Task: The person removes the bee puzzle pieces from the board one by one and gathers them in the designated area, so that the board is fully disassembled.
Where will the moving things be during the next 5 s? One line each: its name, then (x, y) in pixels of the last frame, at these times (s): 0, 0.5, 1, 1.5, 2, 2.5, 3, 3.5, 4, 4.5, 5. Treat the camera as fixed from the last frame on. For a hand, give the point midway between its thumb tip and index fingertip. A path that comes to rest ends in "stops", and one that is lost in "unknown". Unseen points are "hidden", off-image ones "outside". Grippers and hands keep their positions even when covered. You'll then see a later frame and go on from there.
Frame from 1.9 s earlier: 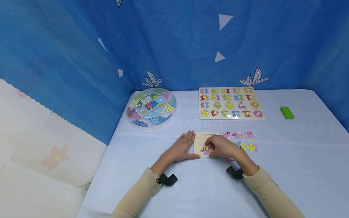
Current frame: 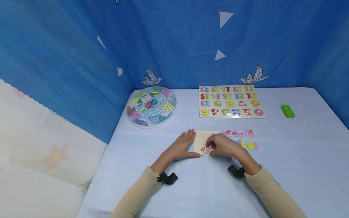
pink puzzle piece with bee stripes: (207, 149) (211, 149) (219, 150) (231, 152) (241, 155) (243, 157) stops
right hand: (208, 152) (212, 152) (220, 153) (232, 156) (242, 160) (246, 162) (245, 162) (245, 162) (238, 158) (220, 153) (214, 153)

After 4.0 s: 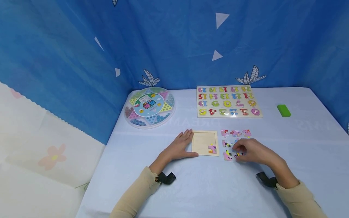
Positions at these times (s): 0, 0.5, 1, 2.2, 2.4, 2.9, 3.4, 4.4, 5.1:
pink corner puzzle piece with orange patch: (213, 150) (213, 150) (213, 149) (212, 150) (213, 150) (216, 148) (228, 149) (250, 155) (253, 157)
right hand: (235, 157) (218, 152) (212, 152) (212, 152) (212, 152) (215, 150) (228, 152) (250, 158) (254, 160)

